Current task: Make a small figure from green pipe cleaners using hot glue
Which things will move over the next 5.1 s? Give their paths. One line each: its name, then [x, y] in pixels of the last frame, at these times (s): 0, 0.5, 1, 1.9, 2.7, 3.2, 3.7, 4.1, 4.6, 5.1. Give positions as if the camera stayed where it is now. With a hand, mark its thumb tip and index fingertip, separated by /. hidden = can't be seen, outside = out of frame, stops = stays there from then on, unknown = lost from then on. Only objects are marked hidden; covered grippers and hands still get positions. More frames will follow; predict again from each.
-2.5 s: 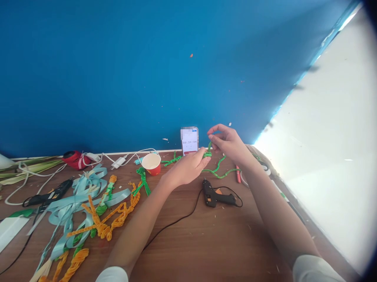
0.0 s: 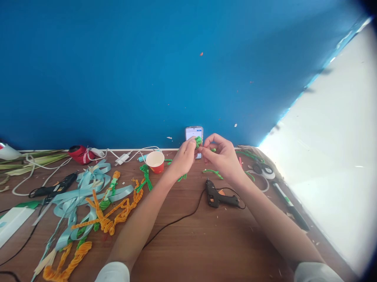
green pipe cleaner figure: [198, 142] [204, 144] [210, 154] [204, 140] [203, 158] [200, 142] [200, 142] [202, 141] [203, 143] [205, 145]
left hand: [194, 139]/[200, 145] [200, 142]/[207, 146] [209, 157]/[205, 160] [204, 139]/[205, 150] [209, 161]/[202, 167] [204, 146]/[199, 145] [203, 146]/[202, 143] [202, 145]/[202, 140] [206, 145]/[208, 144] [207, 141]/[212, 149]
right hand: [199, 147]/[207, 148] [213, 136]/[217, 134] [210, 143]/[210, 141] [204, 144]/[216, 143] [210, 155]/[208, 157] [209, 140]/[204, 142] [204, 142]/[204, 141] [205, 144]/[204, 140] [208, 142]/[208, 142] [209, 141]/[212, 142]

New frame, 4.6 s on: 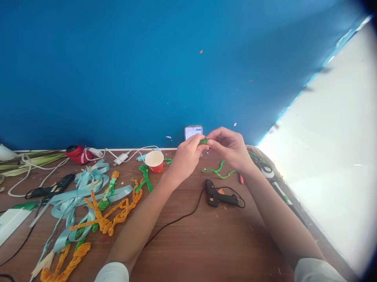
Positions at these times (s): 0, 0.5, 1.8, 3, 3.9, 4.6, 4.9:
green pipe cleaner figure: [203, 142] [206, 144] [202, 150] [203, 139] [201, 140] [205, 143] [207, 143]
left hand: [207, 144]/[208, 143] [207, 140]/[212, 148] [209, 151]/[214, 154] [202, 140]/[202, 151] [202, 142]/[201, 148] [202, 146]/[199, 152] [205, 146]/[202, 152]
right hand: [208, 141]/[208, 141] [210, 140]/[212, 141] [208, 140]/[205, 140] [205, 146]/[201, 129] [209, 140]/[203, 135] [211, 146]/[210, 144] [211, 143]/[209, 142]

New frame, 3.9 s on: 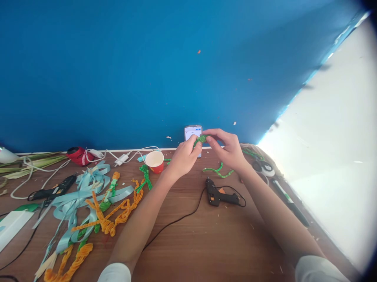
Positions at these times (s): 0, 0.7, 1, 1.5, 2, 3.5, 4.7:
left hand: [202, 142]/[201, 148] [202, 146]/[199, 152] [205, 146]/[202, 151] [199, 147]/[197, 153] [201, 145]/[202, 151] [200, 148]/[192, 159] [199, 145]/[201, 149]
right hand: [209, 139]/[203, 134] [211, 145]/[210, 143] [210, 143]/[209, 142] [208, 147]/[208, 146] [211, 143]/[204, 138] [201, 151]/[198, 147] [207, 148]/[201, 143]

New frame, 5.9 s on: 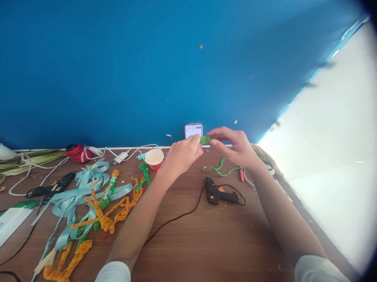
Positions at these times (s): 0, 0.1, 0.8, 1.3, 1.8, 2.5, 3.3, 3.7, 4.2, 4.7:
green pipe cleaner figure: [205, 140] [204, 141] [206, 145] [207, 139] [206, 139] [209, 145] [193, 139] [191, 134] [178, 132] [180, 134]
black hot glue gun with orange trigger: [218, 195] [218, 195] [218, 195] [218, 195] [218, 195] [218, 195] [218, 195] [215, 193] [213, 182] [227, 164]
left hand: [197, 145]/[197, 146] [198, 146]/[197, 146] [205, 148]/[205, 156] [209, 140]/[205, 151] [208, 139]/[206, 149] [209, 149]/[206, 148] [204, 137]/[197, 136] [197, 131]/[196, 144] [180, 123]/[182, 136] [182, 125]/[187, 139]
right hand: [211, 143]/[207, 137] [210, 142]/[207, 138] [215, 142]/[209, 142] [214, 141]/[210, 134] [212, 140]/[206, 136] [211, 136]/[214, 145] [225, 190]/[224, 190] [224, 199]/[215, 184] [230, 187]/[216, 179] [230, 171]/[225, 167]

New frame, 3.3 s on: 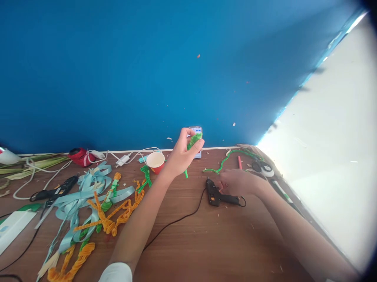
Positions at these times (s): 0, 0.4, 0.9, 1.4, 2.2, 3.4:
green pipe cleaner figure: [193, 142] [191, 137] [179, 135] [181, 137] [194, 139] [199, 145]
black hot glue gun with orange trigger: [218, 197] [216, 193] [213, 183] [225, 164] [237, 134] hidden
left hand: [203, 140]/[197, 138] [196, 133]/[196, 146] [181, 126]/[183, 138] [182, 128]/[188, 142] [198, 139]/[200, 143] [204, 146]/[206, 142]
right hand: [225, 191]/[225, 191] [225, 200]/[216, 186] [230, 188]/[217, 180] [229, 172]/[225, 168] [236, 145]/[233, 148] unknown

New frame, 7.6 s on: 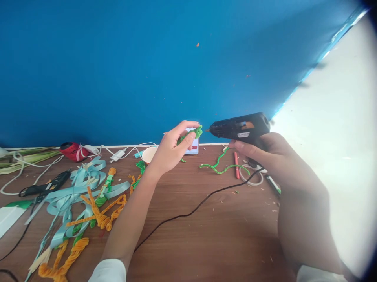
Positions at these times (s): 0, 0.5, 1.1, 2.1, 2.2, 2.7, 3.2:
green pipe cleaner figure: [195, 134] [186, 126] [183, 124] [190, 131] [193, 133] [202, 143] [203, 144]
black hot glue gun with orange trigger: [243, 129] [213, 161] [198, 176] [192, 185] [195, 186] stops
left hand: [195, 134]/[200, 128] [186, 127]/[184, 124] [182, 125]/[181, 122] [191, 132]/[192, 128] [193, 134]/[194, 131] [203, 143]/[207, 140] [205, 143]/[208, 143]

